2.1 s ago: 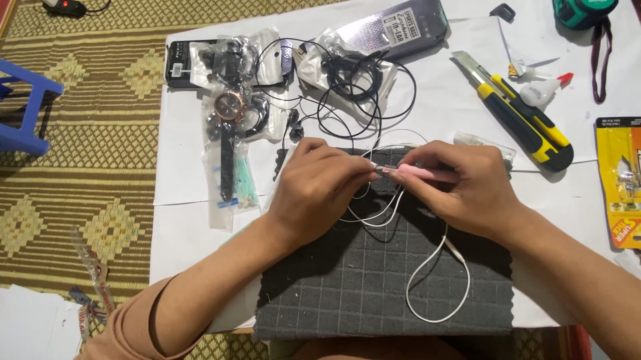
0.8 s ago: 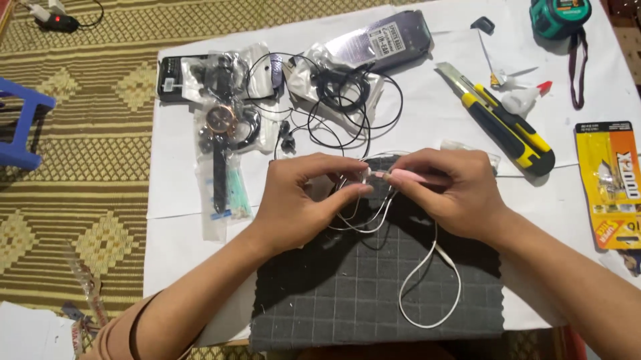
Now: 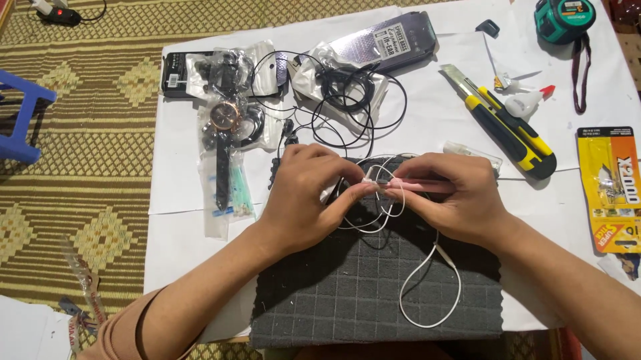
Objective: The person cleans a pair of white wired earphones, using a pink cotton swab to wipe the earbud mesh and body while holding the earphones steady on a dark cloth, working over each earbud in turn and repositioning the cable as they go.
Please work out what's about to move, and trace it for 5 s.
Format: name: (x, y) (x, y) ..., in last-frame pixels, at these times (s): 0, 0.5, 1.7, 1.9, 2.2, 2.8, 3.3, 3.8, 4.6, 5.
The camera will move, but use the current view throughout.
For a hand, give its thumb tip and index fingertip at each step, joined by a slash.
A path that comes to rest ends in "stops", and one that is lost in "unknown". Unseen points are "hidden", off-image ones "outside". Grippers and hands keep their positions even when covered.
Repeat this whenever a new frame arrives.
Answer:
pink cleaning pen tool: (413, 185) (409, 187) (410, 183) (410, 184) (410, 183) (410, 181) (420, 166) (400, 188) (405, 180) (401, 182)
left hand: (372, 186)/(362, 179) (373, 187)/(361, 183) (367, 184)/(370, 145) (368, 186)/(371, 152) (364, 187)/(372, 141) (363, 192)/(366, 134) (362, 189)/(365, 132) (360, 192)/(364, 136) (365, 195)/(367, 148) (364, 196)/(367, 147)
right hand: (391, 189)/(396, 176) (393, 189)/(397, 184) (393, 182)/(393, 181) (394, 183)/(394, 181) (391, 186)/(398, 177) (392, 191)/(403, 179) (403, 166)/(406, 167) (390, 195)/(399, 185) (397, 187)/(405, 173) (393, 187)/(395, 179)

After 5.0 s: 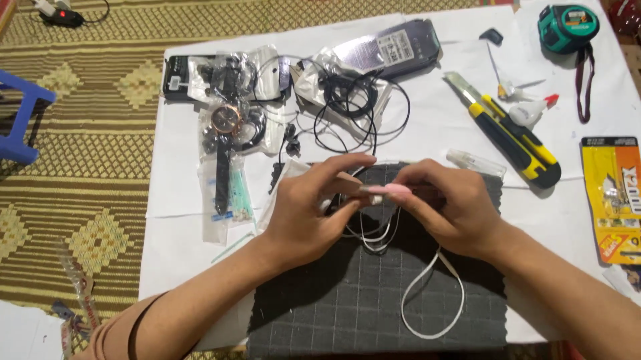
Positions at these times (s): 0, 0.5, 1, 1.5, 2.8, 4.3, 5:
left hand: (365, 204)/(370, 156) (362, 198)/(366, 146) (371, 195)/(371, 179) (372, 196)/(373, 182) (370, 196)/(371, 183) (368, 193)/(370, 189) (362, 186)/(365, 189)

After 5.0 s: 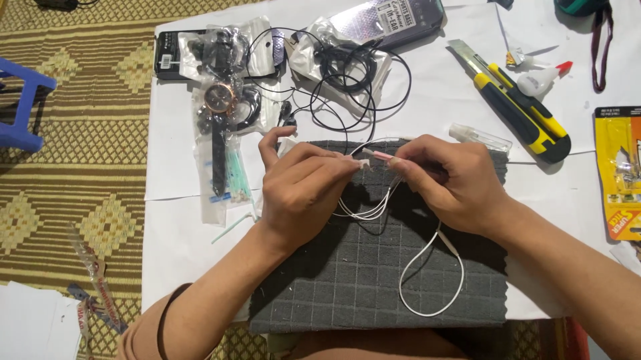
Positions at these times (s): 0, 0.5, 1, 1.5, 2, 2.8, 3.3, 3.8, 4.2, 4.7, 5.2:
pink cleaning pen tool: (399, 162) (395, 169) (407, 147) (396, 176) (471, 94) (430, 134) stops
small clear spray bottle: (480, 138) (480, 138) (480, 138) (480, 138) (480, 138) (452, 144) (434, 147) (436, 143) (442, 137) (431, 154) (426, 150)
left hand: (356, 165)/(359, 168) (360, 174)/(360, 180) (360, 174)/(360, 180) (361, 176)/(361, 182) (361, 172)/(359, 173) stops
right hand: (397, 168)/(394, 166) (388, 177)/(392, 175) (403, 152)/(405, 148) (387, 179)/(390, 180) (465, 96)/(474, 84) (456, 140)/(479, 135) (422, 152)/(420, 142) (424, 147)/(424, 135) (428, 139)/(428, 126) (414, 158)/(413, 145) (412, 160)/(415, 146)

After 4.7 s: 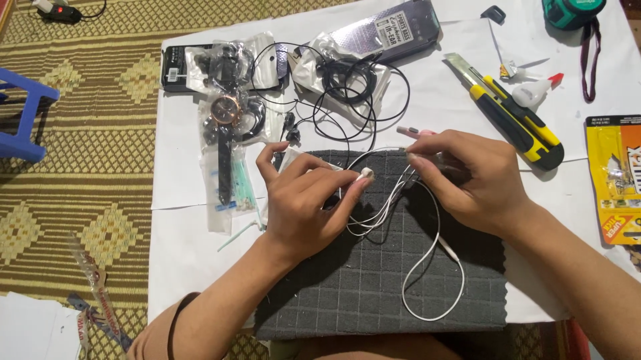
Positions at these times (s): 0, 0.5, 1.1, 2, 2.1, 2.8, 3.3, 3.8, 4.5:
small clear spray bottle: (433, 160) (428, 156) (439, 145) (442, 153) (441, 151) (416, 176) (416, 191) (453, 170) (459, 160)
right hand: (415, 164)/(414, 152) (413, 166)/(416, 152) (441, 142)/(437, 138) (436, 149)/(427, 155) (439, 149)/(428, 142) (416, 172)/(411, 164) (414, 189)/(406, 187) (450, 152)/(434, 153) (459, 146)/(443, 145)

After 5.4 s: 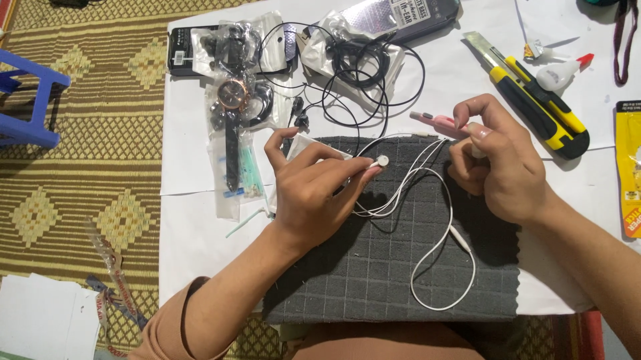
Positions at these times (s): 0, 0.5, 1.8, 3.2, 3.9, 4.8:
pink cleaning pen tool: (448, 125) (448, 125) (448, 125) (424, 166) (418, 167) (421, 172)
small clear spray bottle: (478, 143) (479, 141) (453, 97) (440, 128) stops
right hand: (474, 126)/(455, 126) (478, 129)/(462, 123) (440, 135)/(457, 109) (412, 170)/(418, 156) (414, 168)/(415, 160) (410, 174)/(414, 166)

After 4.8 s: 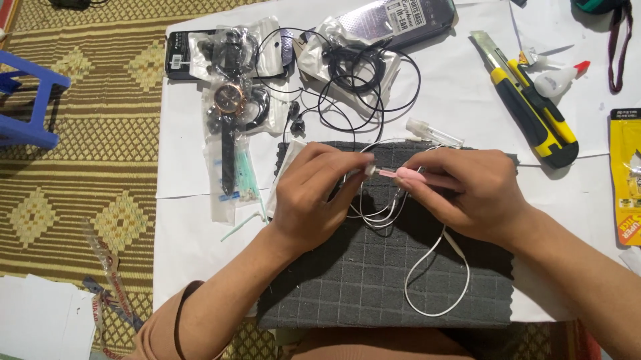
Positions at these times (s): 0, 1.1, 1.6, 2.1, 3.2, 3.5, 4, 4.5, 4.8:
pink cleaning pen tool: (417, 176) (411, 174) (413, 172) (410, 174) (400, 178) (400, 180) (405, 173) (400, 172) (400, 168)
left hand: (365, 174)/(370, 158) (365, 172)/(367, 160) (364, 167)/(369, 153) (367, 168)/(372, 157) (366, 171)/(371, 164) (367, 171)/(373, 163) (368, 172)/(373, 161) (371, 170)/(374, 135) (371, 169)/(369, 126)
right hand: (406, 179)/(410, 170) (412, 170)/(404, 171) (409, 171)/(403, 171) (405, 174)/(397, 169) (394, 180)/(393, 173) (393, 179)/(391, 172) (400, 173)/(391, 165) (400, 171)/(388, 167) (403, 165)/(387, 164)

